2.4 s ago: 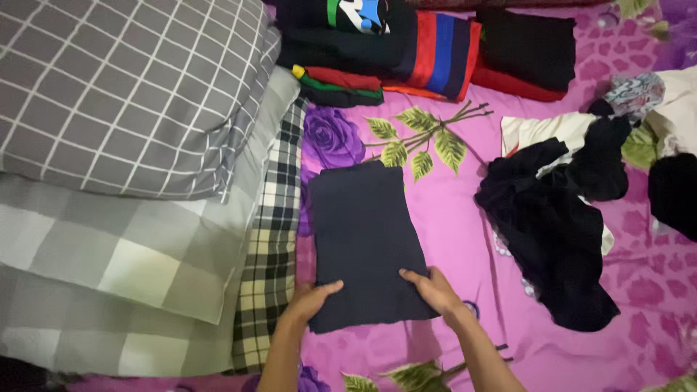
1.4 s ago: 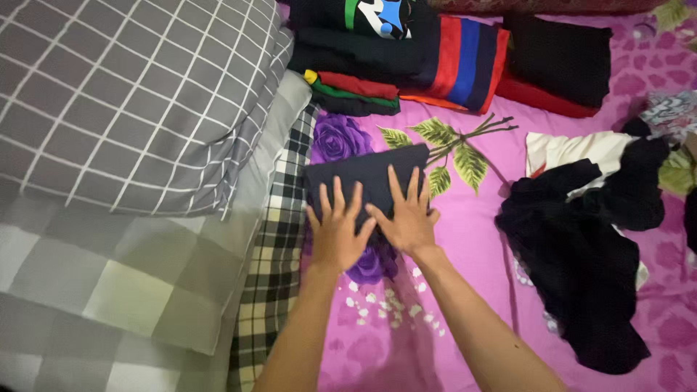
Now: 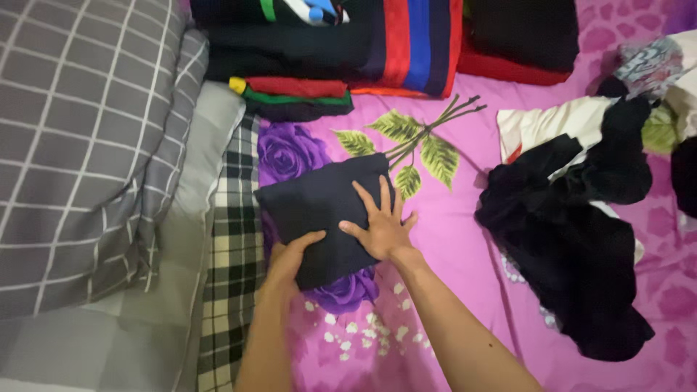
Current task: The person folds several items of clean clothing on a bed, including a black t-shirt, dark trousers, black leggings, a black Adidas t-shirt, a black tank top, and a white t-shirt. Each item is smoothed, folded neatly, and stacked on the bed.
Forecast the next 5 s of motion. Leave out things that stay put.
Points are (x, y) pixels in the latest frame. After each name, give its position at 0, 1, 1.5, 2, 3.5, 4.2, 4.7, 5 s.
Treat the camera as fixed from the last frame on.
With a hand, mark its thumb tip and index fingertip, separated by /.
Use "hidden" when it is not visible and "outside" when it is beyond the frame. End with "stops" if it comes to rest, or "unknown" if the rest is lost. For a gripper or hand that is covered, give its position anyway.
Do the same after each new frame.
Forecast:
dark grey folded trousers: (327, 218) (498, 35) (539, 11) (523, 34) stops
left hand: (320, 236)/(312, 230) (458, 45)/(460, 50) (496, 62)/(486, 7) (470, 55)/(460, 30) unknown
right hand: (339, 229)/(355, 186) (560, 54)/(559, 43) (536, 72)/(545, 41) (570, 80)/(588, 37) unknown

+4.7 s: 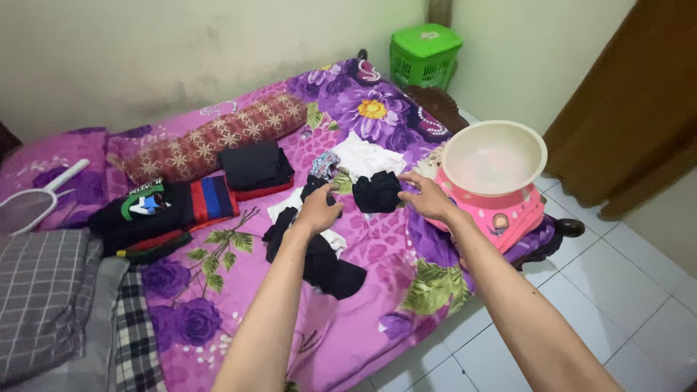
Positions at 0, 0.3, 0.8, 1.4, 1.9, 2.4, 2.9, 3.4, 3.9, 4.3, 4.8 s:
black Adidas leggings: (377, 192) (377, 192) (377, 192) (377, 192) (387, 189) (388, 200) (390, 166) (393, 145) (370, 114) (320, 142) (214, 226)
left hand: (341, 206)/(335, 187) (372, 199)/(364, 183) (389, 188)/(382, 177) (390, 184)/(382, 177) (382, 186)/(374, 182) (380, 187)/(374, 184) (385, 158)/(377, 155) (371, 130)/(366, 133) (300, 94)/(307, 106) (192, 119)/(206, 121) outside/(21, 238)
right hand: (400, 196)/(398, 178) (425, 188)/(422, 172) (445, 177)/(441, 169) (411, 190)/(408, 185) (388, 193)/(385, 181) (398, 200)/(403, 197) (407, 146)/(399, 143) (411, 107)/(404, 106) (409, 37)/(412, 33) (347, 37)/(332, 47) (236, 78)/(244, 102)

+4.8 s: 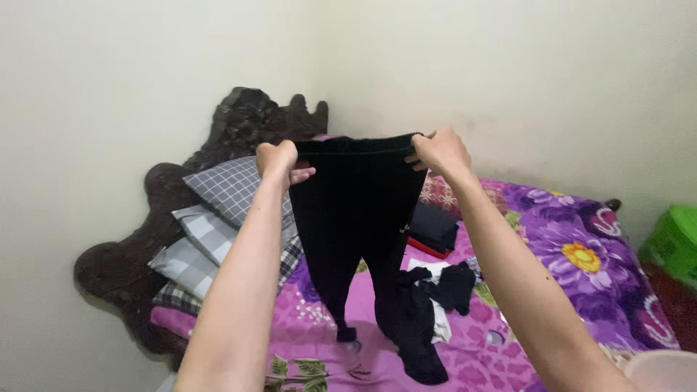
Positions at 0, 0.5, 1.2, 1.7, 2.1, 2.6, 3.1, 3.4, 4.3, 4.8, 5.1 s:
black Adidas leggings: (355, 207) (336, 224) (294, 207) (259, 214) (307, 236) (340, 263) (343, 265) (343, 265) (335, 263) (343, 263) (351, 272)
left hand: (287, 150)/(296, 156) (283, 156)/(283, 157) (261, 157)/(255, 154) (236, 124)/(232, 134) (302, 169)/(304, 174) (327, 225)/(329, 228) (336, 221)/(335, 226) (319, 256)/(315, 255) (309, 284)/(299, 282) (315, 271)/(313, 275) (341, 278)/(337, 281)
right hand: (418, 141)/(416, 156) (367, 161)/(379, 172) (355, 163)/(350, 178) (335, 141)/(347, 160) (362, 178)/(370, 186) (370, 231)/(373, 236) (378, 233)/(387, 237) (361, 259)/(364, 259) (343, 236)/(343, 237) (357, 238)/(357, 240) (372, 241)/(373, 243)

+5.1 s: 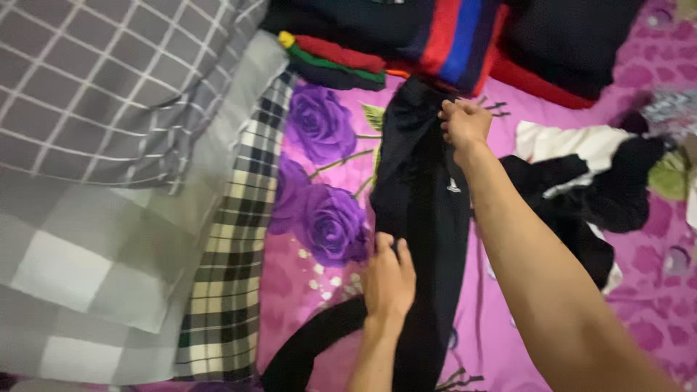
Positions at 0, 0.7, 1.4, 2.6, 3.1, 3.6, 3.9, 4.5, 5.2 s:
black Adidas leggings: (423, 212) (439, 218) (438, 240) (430, 302) (408, 301) (410, 307) (414, 312) (432, 273) (439, 227)
left hand: (403, 237)/(391, 239) (459, 313)/(456, 292) (373, 341)/(351, 327) outside outside outside outside (397, 389)/(388, 363) (396, 247)/(387, 227)
right hand: (445, 103)/(444, 106) (463, 176)/(461, 169) (405, 311)/(413, 304) outside outside outside outside outside/(419, 378) (479, 255)/(482, 239)

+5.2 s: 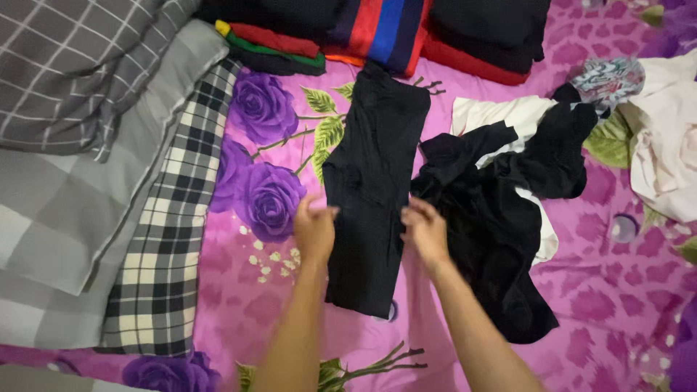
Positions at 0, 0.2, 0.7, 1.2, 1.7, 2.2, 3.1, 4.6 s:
black Adidas leggings: (372, 191) (371, 190) (367, 201) (369, 187) (372, 152) (378, 146) (371, 181) (366, 131)
left hand: (327, 206)/(322, 192) (347, 243)/(322, 230) (337, 286)/(332, 292) (339, 235)/(342, 227) (350, 123)/(361, 117) (349, 174)/(324, 168) (336, 195)/(329, 198) (358, 140)/(358, 134)
right hand: (408, 210)/(414, 200) (388, 244)/(409, 236) (361, 293)/(364, 287) (381, 253)/(376, 249) (407, 128)/(395, 140) (375, 192)/(385, 171) (388, 218)/(387, 201) (375, 141)/(393, 114)

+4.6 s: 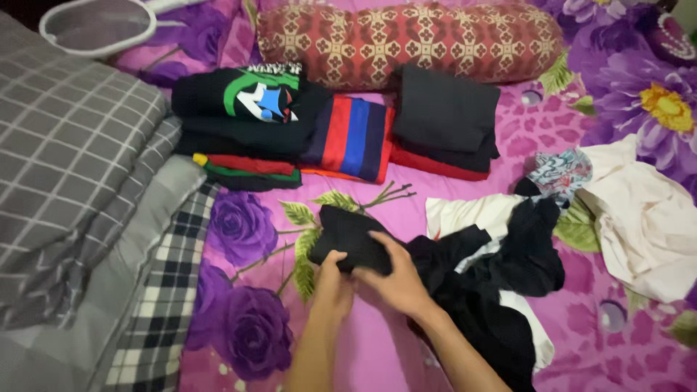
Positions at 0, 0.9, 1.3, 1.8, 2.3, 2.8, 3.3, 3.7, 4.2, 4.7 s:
black Adidas leggings: (352, 240) (432, 119) stops
left hand: (345, 254)/(344, 242) (414, 124)/(422, 117) (399, 160)/(402, 167) (418, 161)/(412, 152) (523, 162)/(482, 116) (629, 262)/(571, 186) outside/(606, 313) outside outside outside
right hand: (364, 269)/(377, 234) (472, 115)/(484, 104) (462, 159)/(479, 149) (479, 173)/(482, 157) (637, 166)/(629, 135) outside outside outside unknown

